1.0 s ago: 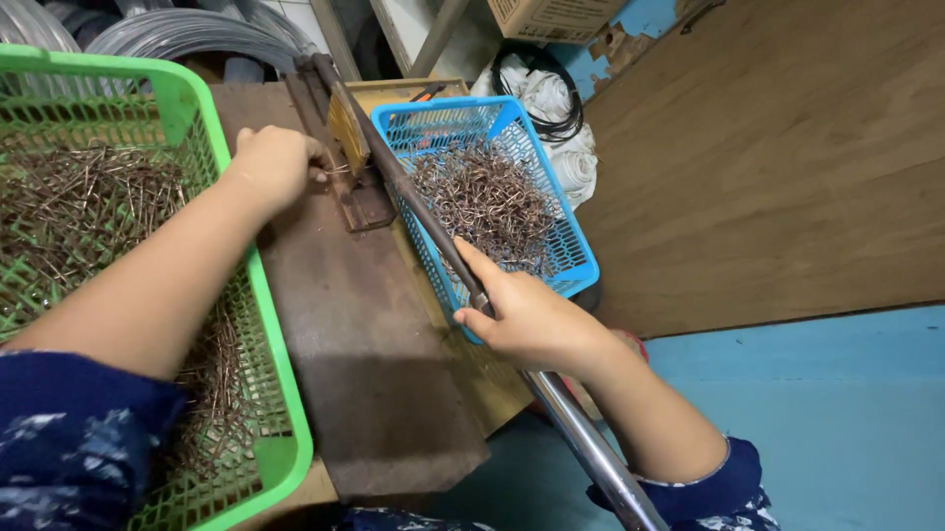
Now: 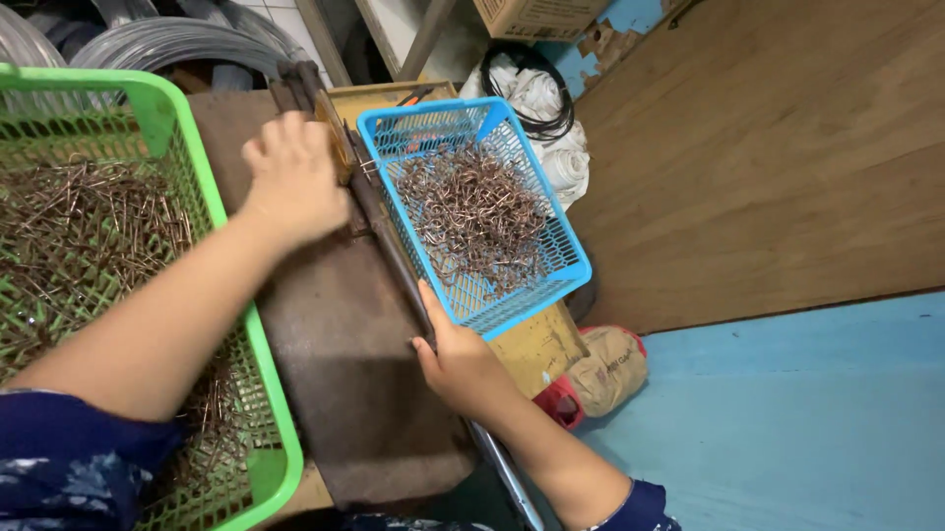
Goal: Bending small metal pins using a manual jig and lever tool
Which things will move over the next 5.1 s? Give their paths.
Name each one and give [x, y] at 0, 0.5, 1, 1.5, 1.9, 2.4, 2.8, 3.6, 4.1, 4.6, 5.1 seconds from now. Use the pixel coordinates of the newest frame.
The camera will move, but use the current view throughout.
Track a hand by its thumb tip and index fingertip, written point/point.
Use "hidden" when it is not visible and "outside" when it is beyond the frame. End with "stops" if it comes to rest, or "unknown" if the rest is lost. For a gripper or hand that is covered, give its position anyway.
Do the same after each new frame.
long steel lever: [415, 302] [421, 307] [419, 309] [420, 310] [418, 309] [408, 297] [414, 296] [462, 256] [414, 304] [411, 306] [410, 279]
small copper-colored metal pin: [363, 167] [363, 167] hidden hidden hidden hidden hidden [350, 233] [361, 238] [375, 245] [236, 289]
left hand: [326, 199]/[323, 147] [478, 272]/[469, 218] [478, 272]/[471, 229] [468, 273]/[472, 232] [471, 278]/[474, 233] [327, 190]/[310, 168] [313, 180]/[315, 177] [340, 233]/[337, 228] [411, 183]/[395, 125] [388, 261]/[400, 226] [269, 295]/[269, 257]
right hand: [419, 346]/[422, 285] [411, 353]/[427, 290] [419, 346]/[430, 296] [423, 342]/[433, 306] [420, 345]/[432, 307] [406, 355]/[419, 288] [418, 356]/[423, 279] [450, 302]/[449, 211] [407, 350]/[419, 285] [408, 351]/[419, 288] [417, 335]/[429, 279]

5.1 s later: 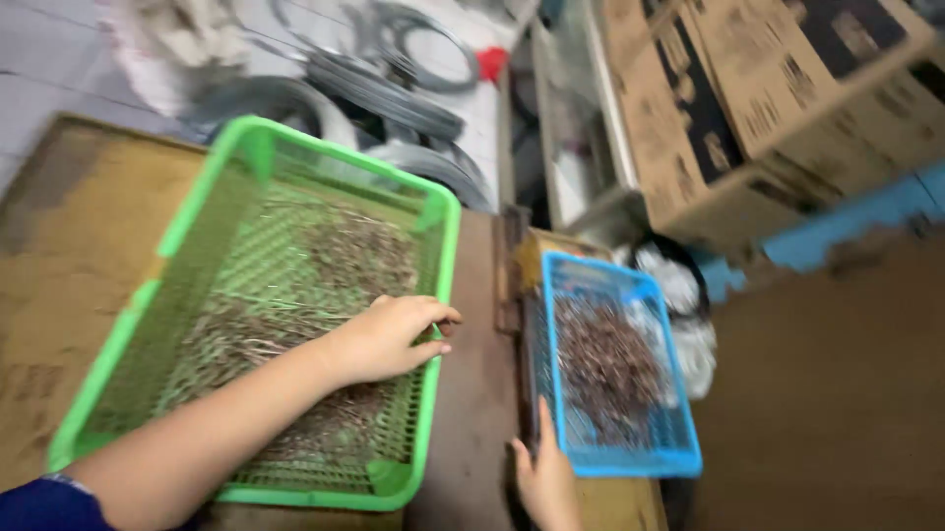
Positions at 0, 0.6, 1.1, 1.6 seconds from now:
left hand: [448, 349]/[458, 323] [392, 309]/[381, 286] [388, 311]/[365, 272] [340, 281]/[347, 266]

